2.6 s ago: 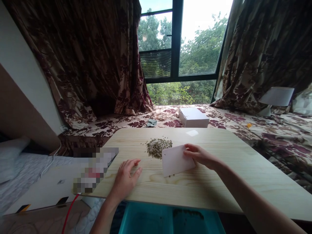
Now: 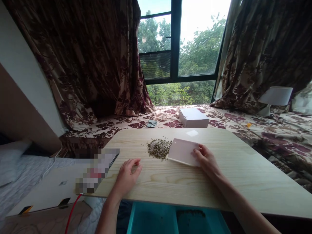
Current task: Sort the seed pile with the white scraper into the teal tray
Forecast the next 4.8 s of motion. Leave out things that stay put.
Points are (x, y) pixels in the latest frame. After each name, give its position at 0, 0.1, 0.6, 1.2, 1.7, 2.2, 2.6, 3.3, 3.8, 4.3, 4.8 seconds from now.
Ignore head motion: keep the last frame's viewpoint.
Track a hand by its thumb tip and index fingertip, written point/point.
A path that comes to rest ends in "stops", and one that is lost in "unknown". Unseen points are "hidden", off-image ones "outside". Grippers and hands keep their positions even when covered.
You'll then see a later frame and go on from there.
white plastic scraper: (185, 152) (185, 153) (184, 153) (183, 153) (178, 149) (181, 150) (173, 152) (172, 167) (190, 176) (182, 155) (180, 154)
right hand: (194, 149)/(193, 146) (194, 149)/(193, 145) (193, 150)/(191, 146) (192, 148)/(191, 145) (186, 146)/(184, 143) (188, 145)/(185, 142) (180, 146)/(178, 145) (177, 156)/(175, 154) (195, 159)/(193, 158) (190, 150)/(188, 148) (189, 151)/(187, 148)

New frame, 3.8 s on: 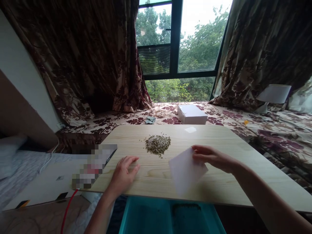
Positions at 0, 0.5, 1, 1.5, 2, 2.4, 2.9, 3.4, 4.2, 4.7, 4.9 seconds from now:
white plastic scraper: (187, 170) (180, 150) (178, 150) (180, 147) (179, 148) (180, 150) (179, 150) (177, 147) (175, 148) (171, 148) (170, 148)
right hand: (192, 155)/(190, 153) (187, 145)/(186, 143) (187, 146)/(185, 144) (188, 143)/(188, 141) (187, 144)/(187, 142) (189, 146)/(187, 142) (188, 145)/(186, 142) (185, 142)/(183, 140) (182, 142)/(180, 140) (177, 142)/(176, 140) (177, 142)/(175, 140)

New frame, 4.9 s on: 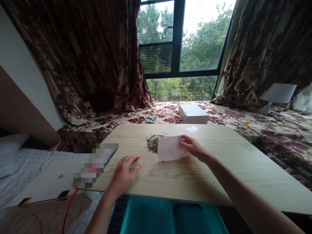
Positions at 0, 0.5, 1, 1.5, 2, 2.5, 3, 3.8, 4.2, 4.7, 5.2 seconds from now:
white plastic scraper: (172, 148) (171, 154) (186, 184) (187, 148) (179, 147) (179, 148) (183, 149) (174, 155) (192, 181) (181, 149) (174, 149)
right hand: (179, 142)/(177, 140) (176, 146)/(175, 144) (189, 165)/(187, 164) (195, 143)/(193, 141) (187, 142)/(186, 140) (187, 143)/(185, 141) (190, 144)/(189, 142) (179, 148)/(179, 147) (194, 161)/(193, 160) (188, 145)/(188, 143) (181, 144)/(180, 143)

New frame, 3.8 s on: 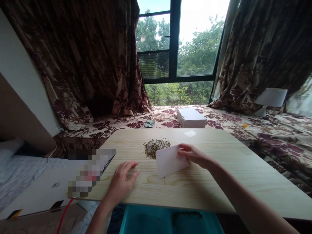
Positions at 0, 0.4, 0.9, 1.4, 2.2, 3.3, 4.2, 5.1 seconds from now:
white plastic scraper: (172, 161) (189, 187) (178, 154) (172, 154) (191, 156) (180, 154) (177, 151) (174, 153)
right hand: (177, 153)/(177, 152) (192, 166)/(190, 165) (186, 150)/(185, 148) (178, 149)/(178, 148) (198, 149)/(196, 148) (190, 150)/(189, 146) (185, 147)/(184, 144) (183, 148)/(182, 146)

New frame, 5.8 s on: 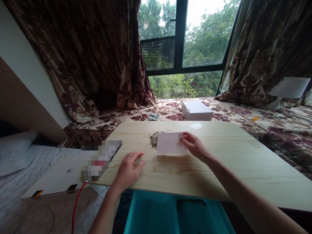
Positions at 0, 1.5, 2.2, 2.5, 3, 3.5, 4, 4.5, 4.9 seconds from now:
white plastic scraper: (172, 144) (168, 158) (178, 169) (182, 178) (185, 173) (185, 140) (186, 143) stops
right hand: (180, 139)/(179, 137) (174, 148)/(172, 146) (182, 156)/(181, 155) (187, 162)/(187, 161) (194, 158)/(192, 157) (194, 137)/(193, 134) (195, 138)/(194, 135) stops

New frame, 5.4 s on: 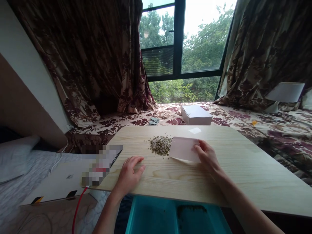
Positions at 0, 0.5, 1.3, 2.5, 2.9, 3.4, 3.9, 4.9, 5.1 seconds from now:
white plastic scraper: (185, 150) (184, 148) (182, 148) (181, 149) (180, 150) (175, 147) (173, 153) (186, 148) (183, 145)
right hand: (195, 145)/(192, 141) (195, 144)/(192, 141) (190, 144)/(190, 141) (191, 145)/(189, 141) (190, 145)/(187, 142) (183, 142)/(181, 140) (178, 146)/(176, 144) (193, 143)/(191, 141) (191, 140)/(189, 138)

